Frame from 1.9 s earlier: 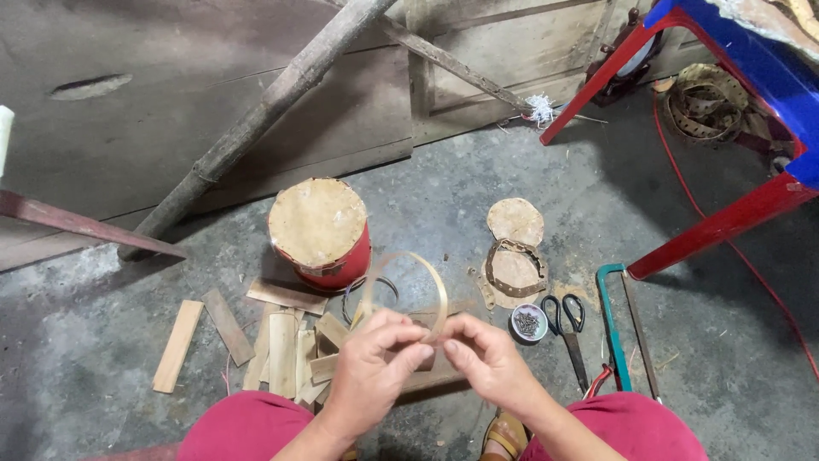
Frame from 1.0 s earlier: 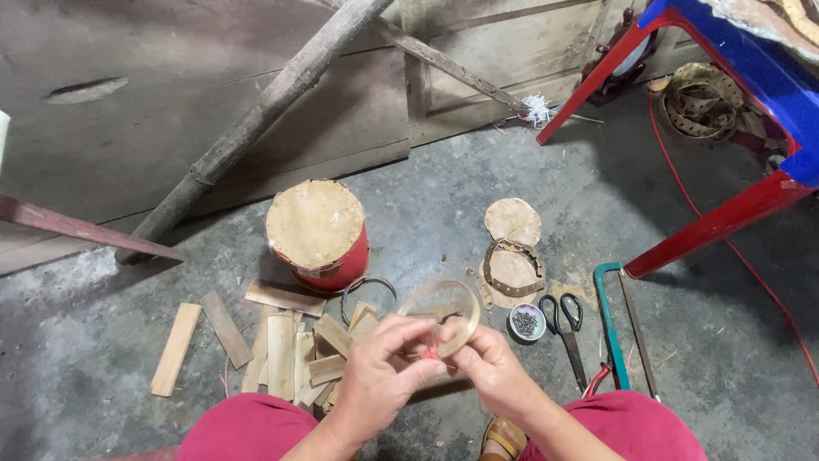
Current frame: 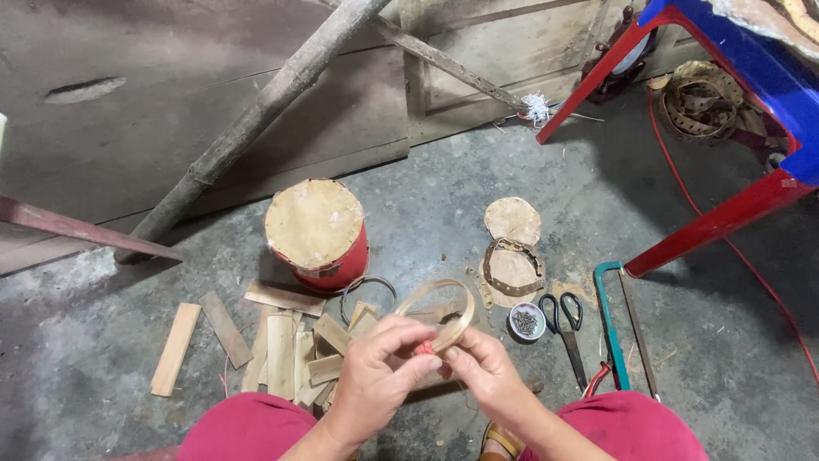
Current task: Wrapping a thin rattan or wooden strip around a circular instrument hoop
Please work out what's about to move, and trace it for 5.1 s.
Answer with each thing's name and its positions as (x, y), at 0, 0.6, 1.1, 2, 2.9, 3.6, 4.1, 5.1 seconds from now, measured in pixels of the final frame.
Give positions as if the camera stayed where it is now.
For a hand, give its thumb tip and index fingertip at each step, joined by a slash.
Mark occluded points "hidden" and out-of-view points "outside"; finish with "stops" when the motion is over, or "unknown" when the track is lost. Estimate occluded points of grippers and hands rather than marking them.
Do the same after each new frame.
thin bamboo hoop: (434, 316) (401, 302) (422, 315) (432, 314) (405, 307) (399, 325) (426, 311) (405, 317)
thin pink binding strip: (424, 347) (427, 332) (444, 359) (418, 280) (413, 272) (374, 295) (486, 280) (424, 346)
left hand: (433, 364)/(435, 337) (429, 348)/(434, 337) (447, 384)/(452, 371) (399, 337)/(385, 309) (431, 357)/(438, 355) (434, 368)/(439, 351) (402, 341)/(404, 326) (392, 320)/(400, 329)
right hand: (446, 354)/(429, 347) (458, 368)/(456, 363) (453, 351)/(455, 350) (418, 354)/(408, 317) (449, 340)/(451, 344) (428, 332)/(441, 345) (424, 333)/(428, 328) (441, 361)/(452, 375)

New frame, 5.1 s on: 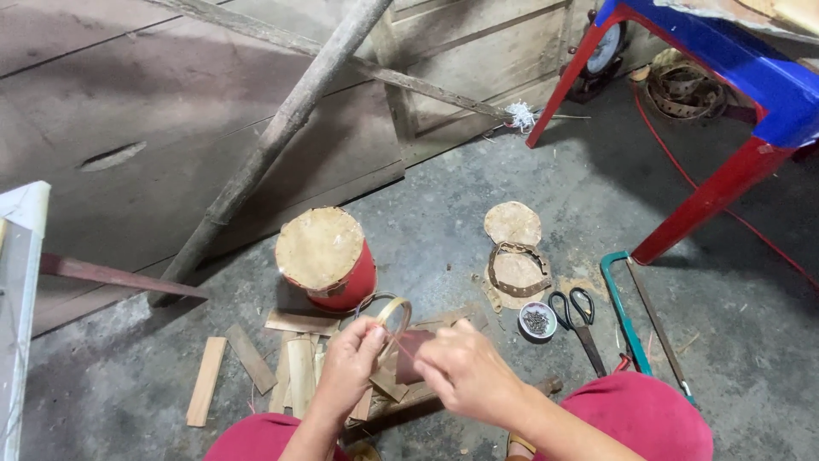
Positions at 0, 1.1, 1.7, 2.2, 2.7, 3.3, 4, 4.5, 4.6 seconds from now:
thin bamboo hoop: (393, 328) (428, 333) (369, 332) (371, 347) (389, 334) (387, 329) (382, 322) (380, 337) (371, 332)
thin pink binding strip: (406, 352) (422, 359) (419, 349) (399, 363) (495, 365) (536, 323) (419, 336) (403, 366) (400, 367)
left hand: (380, 332)/(389, 340) (414, 352)/(410, 360) (401, 344)/(399, 340) (323, 317)/(335, 327) (387, 343)/(397, 343) (383, 339)/(393, 335) (378, 339)/(387, 336) (387, 362)/(390, 350) (381, 356)/(383, 346)
right hand: (422, 365)/(434, 378) (449, 387)/(456, 411) (434, 354)/(436, 379) (486, 422)/(453, 394) (610, 410)/(605, 338) (659, 306)/(662, 296) (532, 365)/(499, 324) (424, 388)/(417, 392) (421, 396)/(413, 397)

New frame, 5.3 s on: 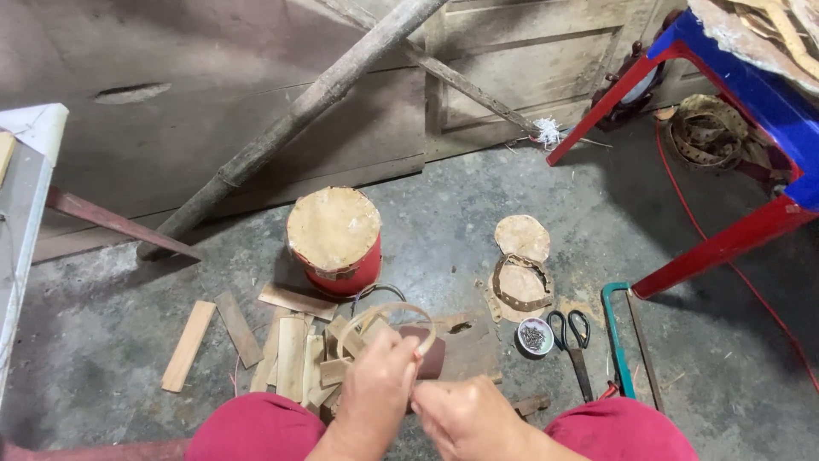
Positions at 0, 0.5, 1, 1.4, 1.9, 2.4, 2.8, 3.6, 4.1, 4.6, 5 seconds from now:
thin bamboo hoop: (388, 334) (446, 387) (446, 360) (439, 346) (442, 375) (457, 365) (430, 357) (444, 394) (410, 349) (432, 345) (439, 363)
thin pink binding strip: (415, 364) (434, 377) (417, 368) (431, 364) (452, 382) (461, 388) (420, 319) (419, 387) (393, 362) (425, 358) (441, 397)
left hand: (413, 360)/(418, 348) (438, 400)/(443, 374) (426, 375)/(428, 353) (411, 363)/(416, 355) (430, 382)/(437, 393) (446, 389)/(442, 396) (447, 396)/(451, 397) (429, 405)/(433, 386) (398, 376)/(396, 358) (404, 378)/(420, 338) (426, 386)/(435, 387)
right hand: (430, 411)/(431, 419) (446, 354)/(452, 364) (462, 332)/(446, 318) (438, 374)/(439, 376) (465, 393)/(470, 407) (484, 405)/(486, 432) (470, 428)/(476, 442) (413, 364)/(417, 383) (450, 299)/(445, 292) (450, 366)/(447, 373) (455, 412)/(469, 430)

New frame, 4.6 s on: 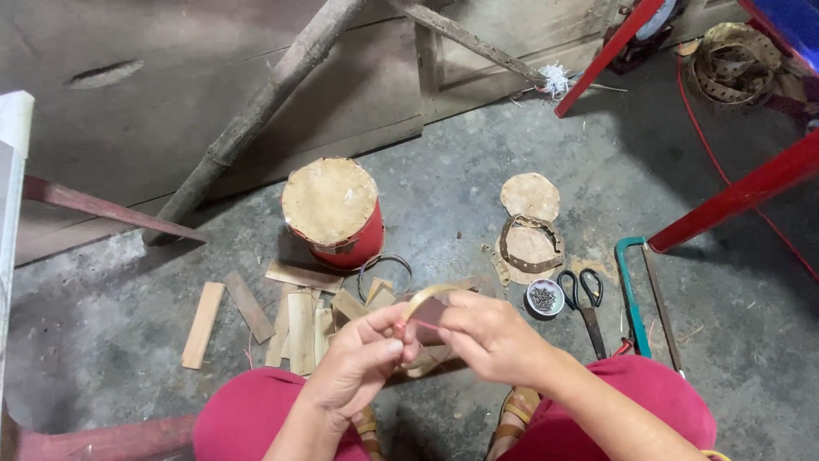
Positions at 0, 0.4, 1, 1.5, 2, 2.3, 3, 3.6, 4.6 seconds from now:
thin bamboo hoop: (433, 311) (441, 329) (447, 337) (426, 334) (418, 351) (417, 341) (432, 313) (383, 304) (376, 345)
thin pink binding strip: (424, 325) (438, 364) (440, 358) (429, 355) (437, 316) (428, 310) (491, 283) (444, 360) (540, 377)
left hand: (403, 346)/(421, 305) (428, 353)/(437, 353) (441, 365)/(447, 365) (436, 361)/(443, 352) (452, 396)/(448, 390) (453, 390)/(449, 384) (394, 313)/(400, 305) (338, 293)/(341, 282) (352, 374)/(345, 359)
right hand: (449, 332)/(448, 339) (452, 378)/(468, 395) (468, 399)/(470, 414) (469, 372)/(469, 394) (460, 326)/(463, 346) (452, 323)/(462, 342) (482, 332)/(469, 330) (468, 411)/(472, 408) (739, 380)/(754, 349)

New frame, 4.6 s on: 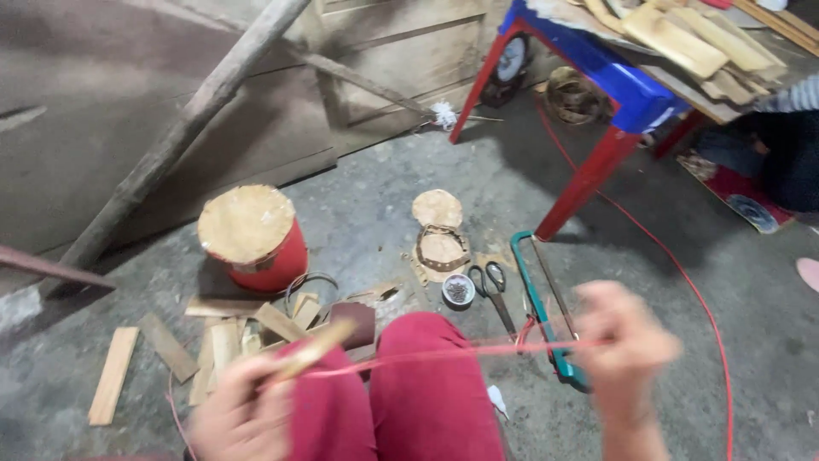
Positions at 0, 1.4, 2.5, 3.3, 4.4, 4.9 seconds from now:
thin bamboo hoop: (311, 350) (380, 353) (397, 369) (396, 365) (377, 360) (379, 354)
thin pink binding strip: (454, 353) (426, 348) hidden hidden (418, 407) (406, 404)
left hand: (290, 380)/(282, 366) (399, 395)/(397, 398) (403, 386)/(403, 370) (397, 381)/(386, 366) (385, 401)/(394, 402) (399, 396)/(399, 394)
right hand: (585, 320)/(585, 293) (414, 416)/(426, 430) (356, 352)/(371, 369) (370, 358)/(381, 372) (442, 417)/(456, 433) (430, 446)/outside

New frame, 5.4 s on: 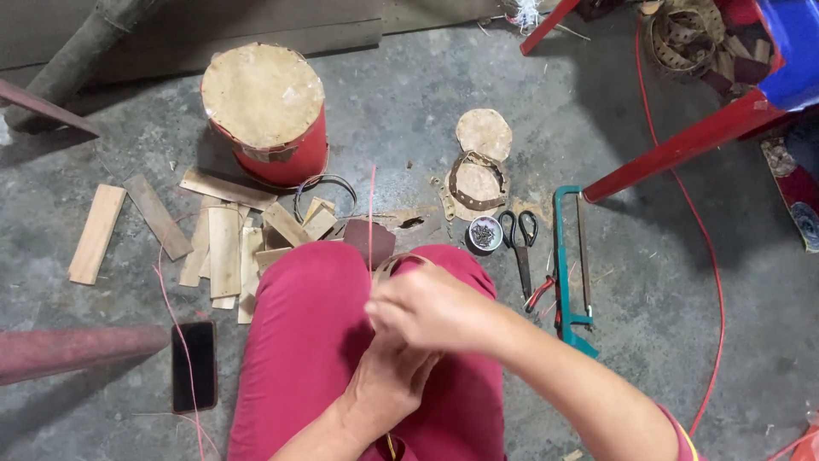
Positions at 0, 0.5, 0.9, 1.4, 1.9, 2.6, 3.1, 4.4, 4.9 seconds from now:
thin bamboo hoop: (403, 275) (426, 330) (398, 291) (385, 300) (383, 304) (407, 321) (408, 320) (386, 325) (381, 343)
thin pink binding strip: (371, 243) (376, 253) (388, 254) (425, 358) (486, 387) (410, 387) (423, 385) (403, 377) (414, 436)
left hand: (432, 358)/(442, 341) (429, 353)/(429, 347) (390, 341)/(398, 333) (371, 337)/(376, 337) (364, 338)/(372, 341) (397, 383)/(403, 379) (422, 377)/(419, 378) (363, 382)/(373, 376) (351, 404)/(366, 402)
right hand: (379, 314)/(396, 325) (373, 292)/(385, 309) (507, 253)/(472, 250) (453, 383)/(450, 392) (683, 401)/(702, 360) (432, 406)/(427, 415) (438, 411)/(431, 415) (415, 377)/(417, 376) (450, 438)/(440, 414)

